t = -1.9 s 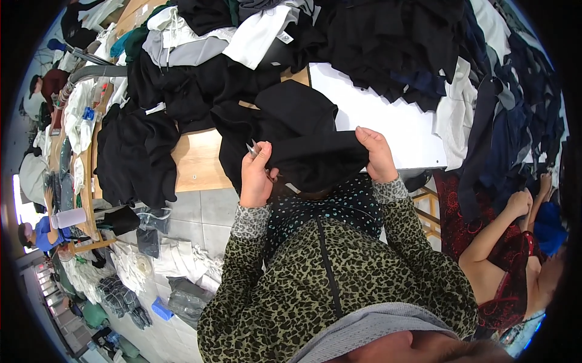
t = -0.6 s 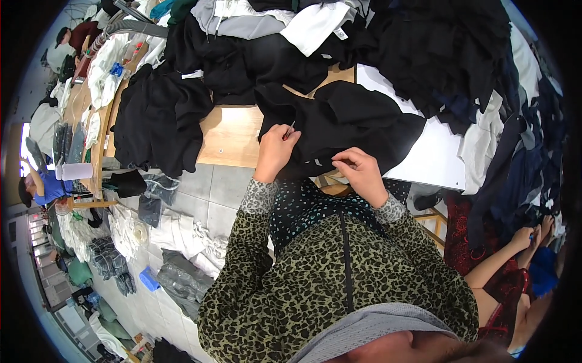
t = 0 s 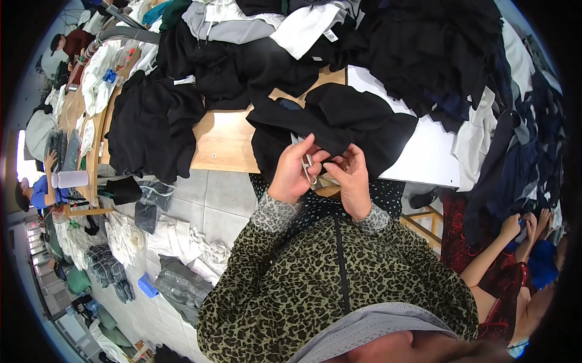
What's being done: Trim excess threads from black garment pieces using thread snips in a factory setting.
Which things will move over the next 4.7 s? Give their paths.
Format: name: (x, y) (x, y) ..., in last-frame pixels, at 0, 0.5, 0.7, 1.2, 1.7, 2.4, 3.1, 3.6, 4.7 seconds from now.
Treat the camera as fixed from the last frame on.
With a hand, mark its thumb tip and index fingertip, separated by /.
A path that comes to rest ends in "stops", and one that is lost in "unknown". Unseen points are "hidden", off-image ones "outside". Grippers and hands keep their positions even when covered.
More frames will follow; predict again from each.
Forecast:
red-handled thread snips: (307, 165) (283, 153) (273, 148) (288, 151) (283, 141) (287, 144) (291, 146) (294, 152) hidden
left hand: (310, 135)/(316, 143) (297, 168)/(292, 163) (280, 147)/(271, 139) (302, 143)/(299, 135) (304, 140)/(301, 126) (307, 146)/(305, 130) (314, 153)/(310, 132) (317, 157)/(312, 134) (320, 176)/(331, 164)
right hand: (327, 165)/(342, 144) (371, 152)/(375, 143) (364, 155)/(379, 138) (316, 144)/(315, 134) (346, 132)/(342, 141) (344, 134)/(340, 144) (342, 137)/(337, 143) (337, 154)/(340, 145) (345, 159)/(363, 127)

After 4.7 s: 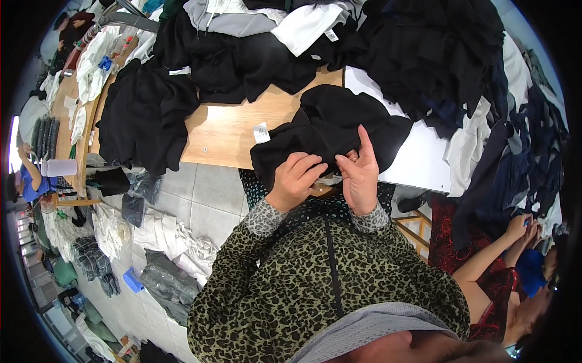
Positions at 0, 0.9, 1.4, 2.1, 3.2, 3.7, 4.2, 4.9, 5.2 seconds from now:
left hand: (313, 175)/(325, 163) (324, 161)/(320, 157) (320, 158)/(319, 161) (322, 158)/(320, 159) (317, 158)/(315, 151) (325, 152)/(324, 155) (325, 158)/(326, 151) (323, 150)/(322, 154) (318, 152)/(319, 159)
right hand: (340, 158)/(359, 127) (336, 161)/(364, 127) (331, 164)/(357, 125) (333, 163)/(354, 124) (342, 155)/(345, 137) (338, 159)/(340, 141) stops

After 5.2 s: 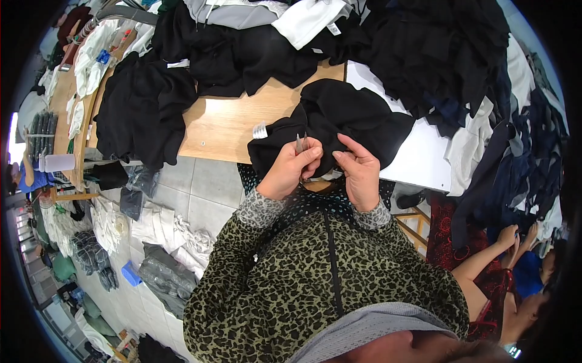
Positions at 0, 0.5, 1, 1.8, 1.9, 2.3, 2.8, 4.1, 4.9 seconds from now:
red-handled thread snips: (301, 146) (308, 156) (312, 158) (320, 160) (319, 160) (314, 160) (324, 158) hidden hidden
left hand: (320, 147)/(320, 155) (322, 152)/(322, 156) (336, 144)/(333, 144) (320, 171)/(317, 151) (320, 171)/(317, 151) (326, 168)/(317, 151) (328, 167)/(322, 147) (306, 171)/(316, 156) (309, 169)/(322, 158)
right hand: (336, 154)/(338, 136) (340, 153)/(341, 136) (328, 160)/(324, 152) (337, 150)/(335, 149) (337, 151)/(335, 150) (348, 144)/(342, 144) (341, 150)/(339, 148) (348, 161)/(340, 172) (366, 144)/(353, 142)

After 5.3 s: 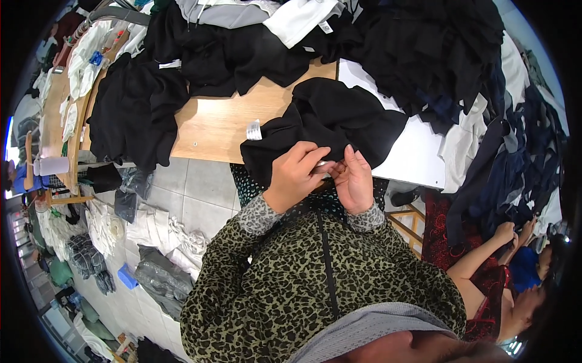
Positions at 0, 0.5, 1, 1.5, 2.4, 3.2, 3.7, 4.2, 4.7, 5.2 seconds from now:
red-handled thread snips: (320, 165) (310, 151) (301, 137) (296, 143) (289, 154) (306, 160) (307, 151) (312, 156) stops
left hand: (326, 162)/(326, 150) (324, 147)/(324, 148) (318, 138)/(322, 141) (320, 174)/(333, 156) (306, 156)/(298, 133) (323, 158)/(321, 146) (312, 162)/(310, 137) (318, 166)/(314, 144) (320, 166)/(314, 145) (320, 162)/(312, 144)
right hand: (350, 147)/(338, 146) (342, 157)/(340, 140) (341, 154)/(340, 138) (345, 153)/(343, 137) (340, 150)/(341, 138) (339, 153)/(339, 140) (338, 150)/(337, 136) (338, 153)/(342, 134) stops

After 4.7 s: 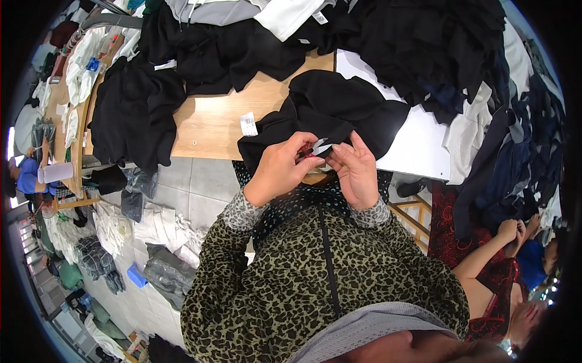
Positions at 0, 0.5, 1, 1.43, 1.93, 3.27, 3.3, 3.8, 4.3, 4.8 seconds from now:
red-handled thread snips: (312, 151) (313, 147) (312, 155) (312, 149) (314, 150) (290, 141) (290, 141) (285, 140) (303, 153) (296, 138)
left hand: (320, 161)/(313, 139) (320, 156)/(311, 139) (315, 162)/(309, 142) (318, 160)/(310, 138) (319, 160)/(311, 139) (314, 150)/(304, 128) (313, 150)/(304, 128) (307, 148)/(299, 126) (313, 152)/(308, 136) (310, 139)/(303, 124)

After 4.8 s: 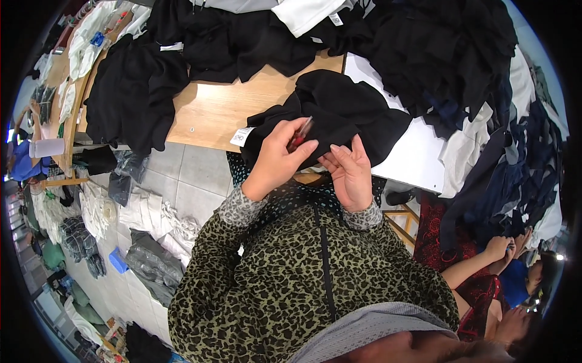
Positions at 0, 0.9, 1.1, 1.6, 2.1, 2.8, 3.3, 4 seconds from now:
red-handled thread snips: (300, 135) (309, 152) (308, 151) (307, 151) (306, 151) (308, 150) stops
left hand: (314, 137)/(309, 121) (317, 162)/(310, 140) (316, 163)/(309, 140) (315, 162)/(307, 139) (313, 162)/(308, 138) (315, 161)/(311, 136) stops

